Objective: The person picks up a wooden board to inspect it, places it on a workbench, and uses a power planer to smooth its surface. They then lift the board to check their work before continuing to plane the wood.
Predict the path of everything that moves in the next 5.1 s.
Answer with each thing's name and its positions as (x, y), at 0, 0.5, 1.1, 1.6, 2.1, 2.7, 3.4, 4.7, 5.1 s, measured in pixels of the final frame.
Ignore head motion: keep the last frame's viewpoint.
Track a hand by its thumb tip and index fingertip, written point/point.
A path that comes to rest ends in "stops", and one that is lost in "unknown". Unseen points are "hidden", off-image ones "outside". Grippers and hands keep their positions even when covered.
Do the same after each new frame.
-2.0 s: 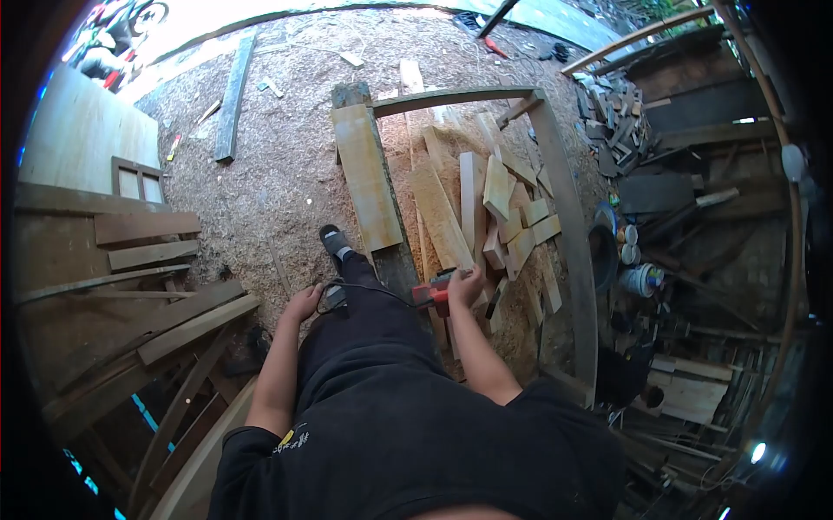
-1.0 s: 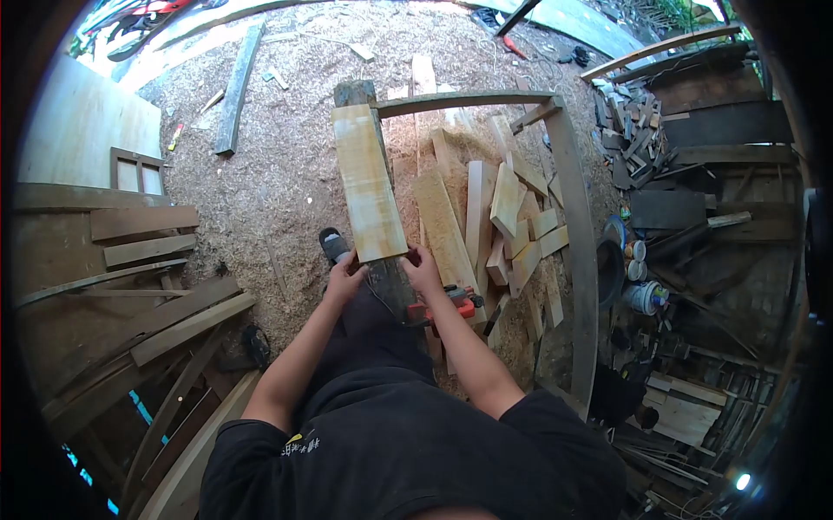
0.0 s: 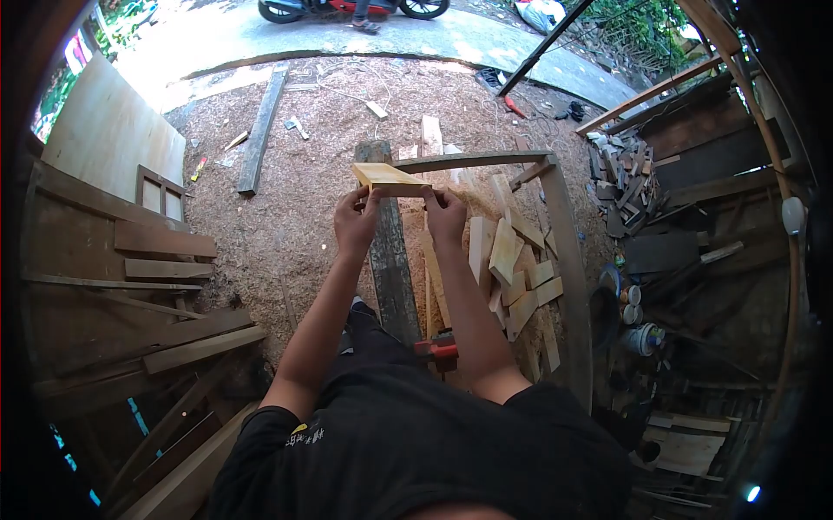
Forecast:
light wooden board: (392, 179) (394, 180) (361, 179) (355, 180) (357, 179) (360, 186) (400, 268) (391, 283) (389, 254)
left hand: (377, 192)/(367, 190) (381, 192)/(373, 191) (330, 195)/(335, 198) (321, 198)/(326, 201) (322, 200)/(329, 204) (328, 212)/(334, 215) (373, 280)/(367, 262) (372, 302)/(368, 288) (373, 276)/(374, 265)
right hand: (425, 187)/(426, 197) (428, 190)/(428, 198) (386, 189)/(389, 188) (377, 185)/(381, 182) (374, 184)/(379, 182) (377, 195)/(380, 190) (436, 264)/(439, 251) (411, 295)/(413, 280) (402, 252)/(399, 249)

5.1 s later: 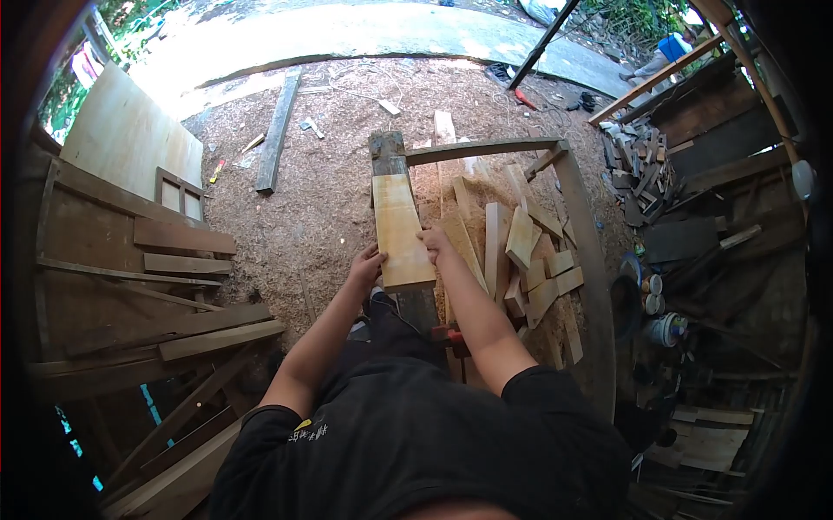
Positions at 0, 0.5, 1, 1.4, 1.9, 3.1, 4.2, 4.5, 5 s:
light wooden board: (401, 231) (396, 190) (403, 164) (403, 165) (403, 164) (405, 211) (400, 220) stops
red corded power planer: (449, 338) (449, 338) (449, 338) (449, 338) (449, 338) (449, 338) (449, 338) (449, 338) (502, 293)
left hand: (385, 251)/(387, 241) (372, 195)/(379, 191) (386, 168)/(383, 164) (387, 167)/(380, 166) (387, 168)/(382, 168) (400, 275)/(398, 257) (396, 284)/(394, 277) (396, 289)/(393, 283) (431, 324)/(422, 324)
right hand: (415, 230)/(412, 228) (433, 210)/(429, 193) (430, 161)/(436, 168) (431, 162)/(435, 169) (432, 161)/(435, 168) (436, 265)/(438, 258) (430, 282)/(425, 274) (458, 280)/(464, 272) (474, 326)/(489, 335)

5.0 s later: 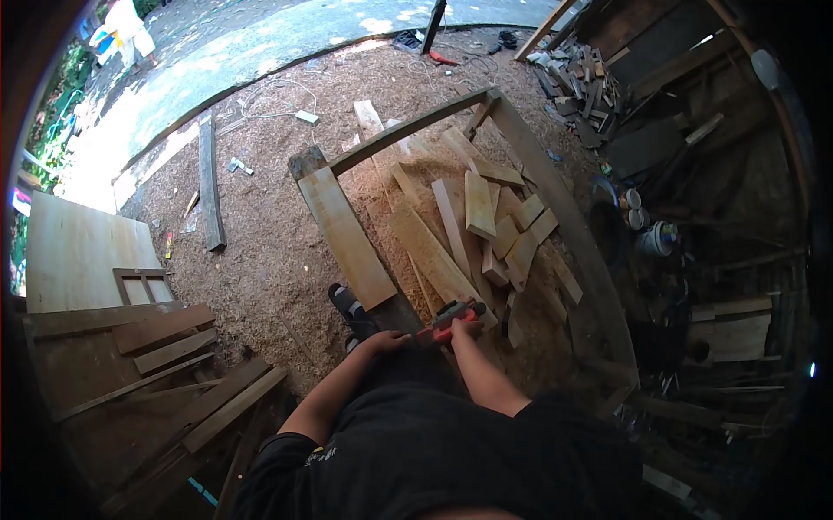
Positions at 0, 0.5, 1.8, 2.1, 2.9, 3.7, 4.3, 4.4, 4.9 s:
red corded power planer: (450, 324) (442, 330) (347, 361) (348, 352) (354, 345) (344, 317) (307, 275) (302, 272) (326, 297)
left hand: (410, 337)/(403, 336) (411, 352)/(402, 347) (318, 404)/(318, 404) (321, 409)/(323, 405) (320, 409)/(322, 409) (315, 405)/(318, 411) (300, 395)/(309, 410) (299, 394)/(308, 410) (311, 396)/(315, 408)
right hand: (456, 321)/(475, 324) (461, 306)/(458, 310) (386, 330)/(387, 330) (378, 324)/(389, 338) (378, 337)/(379, 347) (370, 324)/(372, 333) (338, 268)/(340, 281) (333, 260)/(335, 273) (372, 280)/(373, 295)

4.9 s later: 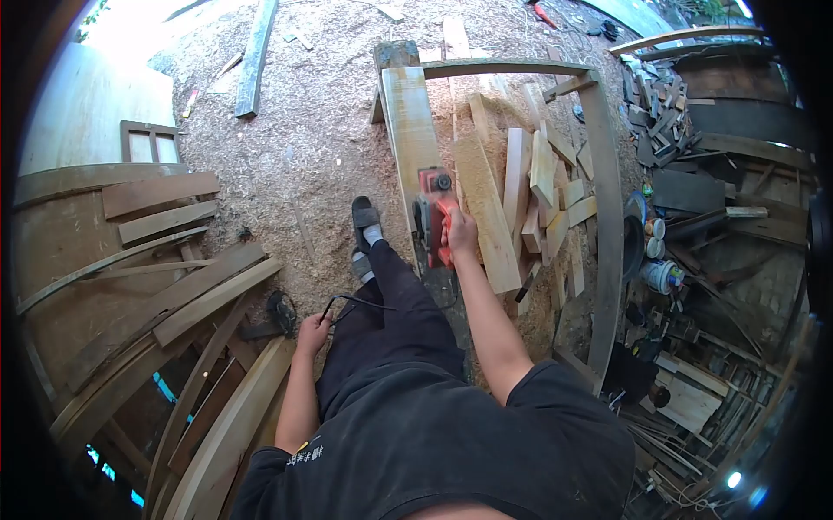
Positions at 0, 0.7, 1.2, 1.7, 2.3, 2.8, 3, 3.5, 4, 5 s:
red corded power planer: (437, 216) (452, 246) (446, 185) (452, 225) (437, 247) (425, 188) (420, 162) (407, 84) (421, 141) (415, 218)
left hand: (329, 311)/(327, 325) (353, 312)/(351, 313) (349, 299)/(345, 311) (343, 311)/(341, 315) (340, 314)/(339, 316) (332, 286)/(330, 301) (326, 271)/(325, 286) (335, 258)/(333, 276) (322, 283)/(323, 295) (327, 303)/(327, 306)
right hand: (452, 207)/(446, 223) (463, 246)/(458, 259) (459, 177)/(455, 191) (466, 217)/(460, 232) (447, 248)/(443, 261) (435, 185)/(432, 199) (431, 154)/(424, 169) (418, 65)/(412, 84) (436, 127)/(431, 145) (424, 228)/(421, 241)

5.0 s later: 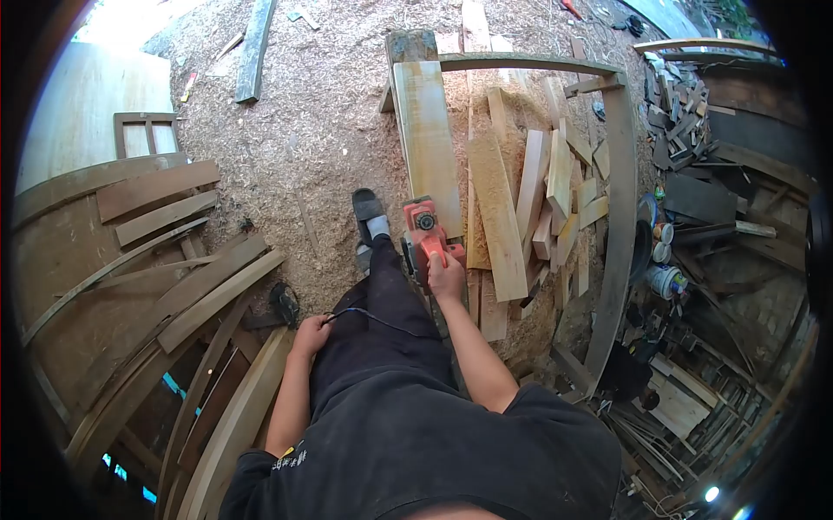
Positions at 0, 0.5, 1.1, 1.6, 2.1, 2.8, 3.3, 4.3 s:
red corded power planer: (427, 239) (406, 148) (407, 65) (474, 224) (464, 189) (436, 93) (500, 261) (509, 314)
left hand: (333, 322)/(333, 323) (318, 285)/(319, 302) (329, 280)/(329, 292) (360, 280)/(349, 281) (352, 268)/(344, 271) (345, 288)/(338, 290) (356, 282)/(353, 276) (365, 282)/(358, 277)
right hand: (436, 251)/(432, 263) (423, 153)/(418, 169) (430, 72)/(425, 90) (488, 234)/(481, 248) (475, 201)/(469, 214) (468, 66)/(457, 80) (530, 226)/(519, 234) (527, 283)/(515, 279)

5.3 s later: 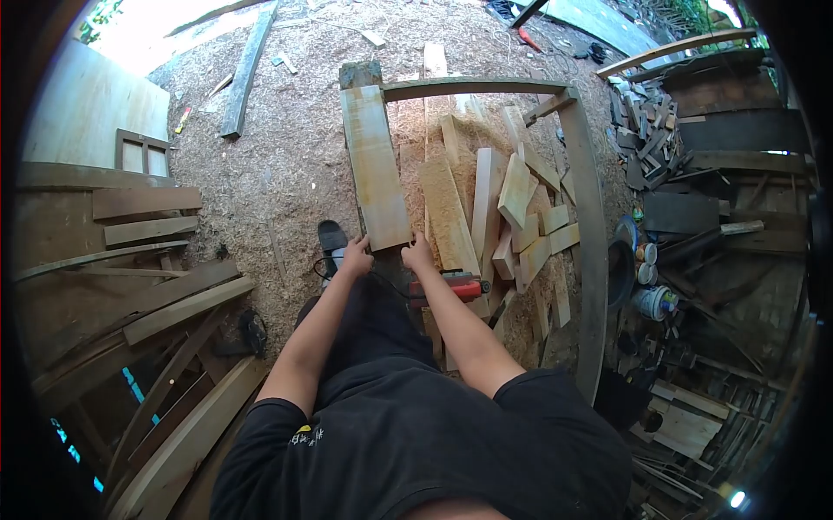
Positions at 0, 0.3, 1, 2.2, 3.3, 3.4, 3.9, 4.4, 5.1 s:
light wooden board: (375, 166) (374, 157) (374, 95) (376, 95) (376, 92) (375, 91) (376, 98) (369, 109) (373, 162)
left hand: (368, 257)/(367, 235) (367, 240)/(360, 216) (335, 90)/(329, 97) (340, 84)/(333, 91) (347, 77)/(339, 86) (345, 79)/(337, 88) (342, 93)/(333, 100) (335, 123)/(328, 123) (364, 246)/(356, 220)
right hand: (405, 247)/(412, 230) (411, 229)/(418, 214) (406, 87)/(414, 89) (411, 87)/(416, 91) (418, 82)/(421, 83) (418, 84)/(420, 85) (412, 96)/(416, 96) (403, 124)/(408, 122) (417, 240)/(409, 224)

